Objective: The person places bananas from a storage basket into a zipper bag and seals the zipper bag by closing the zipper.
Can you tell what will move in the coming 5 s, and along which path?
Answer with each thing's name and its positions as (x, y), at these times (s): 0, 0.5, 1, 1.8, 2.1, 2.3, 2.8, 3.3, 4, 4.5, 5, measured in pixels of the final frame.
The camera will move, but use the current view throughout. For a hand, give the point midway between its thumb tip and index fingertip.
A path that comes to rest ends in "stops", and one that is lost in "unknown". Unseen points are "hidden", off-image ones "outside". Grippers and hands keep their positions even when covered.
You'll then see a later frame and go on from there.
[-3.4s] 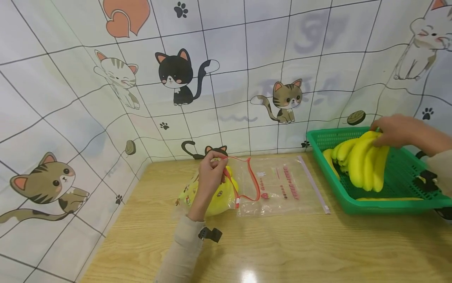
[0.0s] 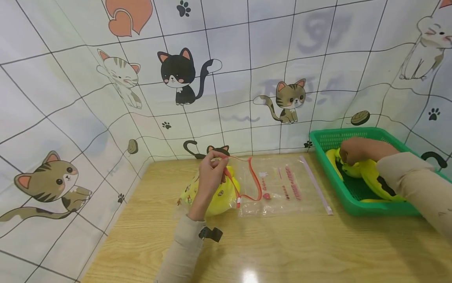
small yellow banana bunch: (347, 165) (350, 160) (355, 151) stops
single yellow banana: hidden hidden (356, 162) (345, 143) (332, 137) (323, 133) (287, 134) (252, 144) (234, 162) (228, 168) (225, 171)
left hand: (230, 158) (230, 158) (230, 158) (230, 158) (229, 157) (227, 157) (221, 155) stops

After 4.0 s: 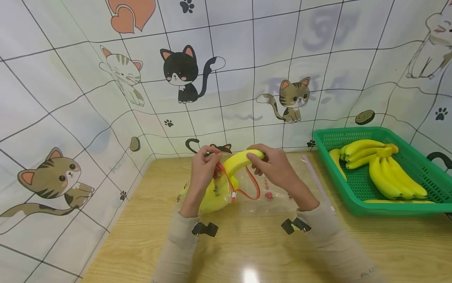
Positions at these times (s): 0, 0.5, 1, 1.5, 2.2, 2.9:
single yellow banana: (237, 161) (231, 167) (227, 170) (225, 172) (227, 172) (229, 172)
right hand: (250, 154) (236, 162) (230, 167) (233, 168) (231, 175) (252, 161)

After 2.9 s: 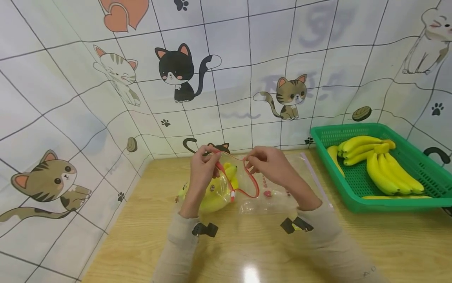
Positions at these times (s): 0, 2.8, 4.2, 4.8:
single yellow banana: (334, 159) (342, 159) (304, 124) (277, 157)
right hand: (249, 160) (336, 161) (308, 125) (287, 155)

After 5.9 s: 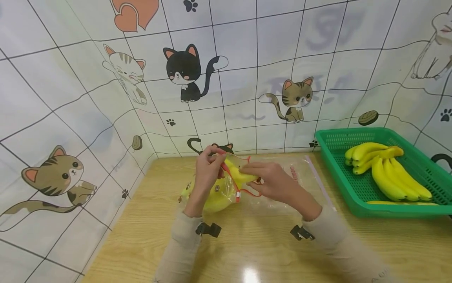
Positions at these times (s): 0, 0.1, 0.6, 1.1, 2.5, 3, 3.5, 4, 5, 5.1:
clear cartoon-print bag with red zipper: (220, 191) (219, 191) (220, 191) (221, 190) (230, 189) (238, 181) (253, 189) (254, 191) (259, 196) (260, 196)
single yellow banana: (240, 176) (237, 177) (233, 182) hidden hidden hidden hidden hidden hidden hidden
left hand: (228, 154) (229, 154) (227, 153) (225, 151) (220, 155) (218, 164) (244, 165) (269, 146) (289, 154) (288, 154)
right hand: (246, 179) (244, 180) (242, 185) (250, 183) (258, 156) (264, 144) (285, 149) (286, 154) (290, 156) (290, 156)

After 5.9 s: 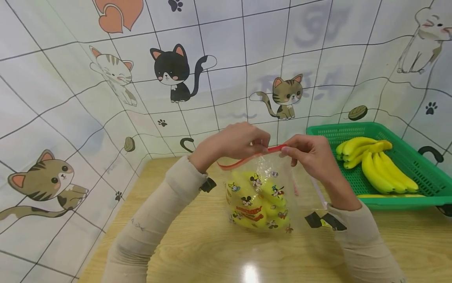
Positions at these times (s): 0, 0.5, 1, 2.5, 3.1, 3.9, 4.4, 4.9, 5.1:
clear cartoon-print bag with red zipper: (256, 192) (260, 190) (266, 185) (265, 183) stops
left hand: (266, 152) (258, 154) (248, 156) (216, 158) (219, 154) (245, 176) (249, 181) (248, 184) (248, 185)
right hand: (285, 150) (292, 147) (303, 144) (309, 141) (307, 148) (304, 156) (295, 174) (289, 183) (289, 182)

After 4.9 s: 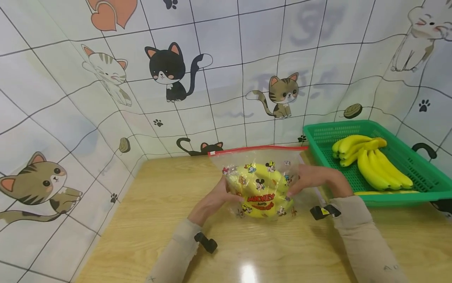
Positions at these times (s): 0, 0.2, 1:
clear cartoon-print bag with red zipper: (260, 183) (260, 182) (242, 167)
left hand: (245, 183) (246, 184) (228, 171)
right hand: (286, 182) (286, 180) (269, 167)

